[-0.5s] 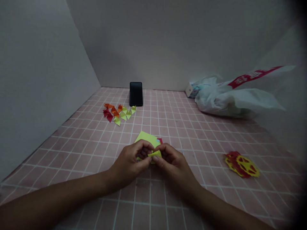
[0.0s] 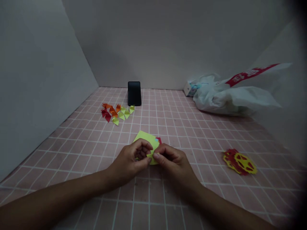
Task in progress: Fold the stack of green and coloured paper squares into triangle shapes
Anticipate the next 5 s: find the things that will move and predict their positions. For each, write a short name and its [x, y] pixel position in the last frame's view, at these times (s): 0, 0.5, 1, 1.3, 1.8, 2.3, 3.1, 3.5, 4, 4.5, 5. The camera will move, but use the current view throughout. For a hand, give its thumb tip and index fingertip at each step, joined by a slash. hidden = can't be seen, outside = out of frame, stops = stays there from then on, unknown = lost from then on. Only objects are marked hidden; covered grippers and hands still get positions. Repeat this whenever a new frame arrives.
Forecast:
small yellow-green folded paper: [151, 155] [153, 157] [155, 157] [155, 156] [152, 159] [147, 150] [145, 135] [142, 134] [144, 128] [143, 132] [143, 134]
left hand: [151, 159]/[152, 152] [153, 160]/[148, 164] [153, 157]/[143, 164] [154, 158]/[144, 164] [151, 154]/[146, 166] [145, 142]/[141, 150] [146, 136]/[144, 136] [147, 135]/[143, 139] [144, 126]/[141, 133] [144, 130]/[141, 131] [144, 132]/[142, 130]
right hand: [154, 155]/[155, 161] [156, 152]/[160, 161] [158, 151]/[162, 160] [158, 151]/[162, 160] [155, 152]/[158, 161] [161, 142]/[156, 153] [150, 137]/[152, 135] [145, 133]/[149, 137] [146, 127]/[149, 133] [147, 131]/[149, 131] [146, 131]/[149, 131]

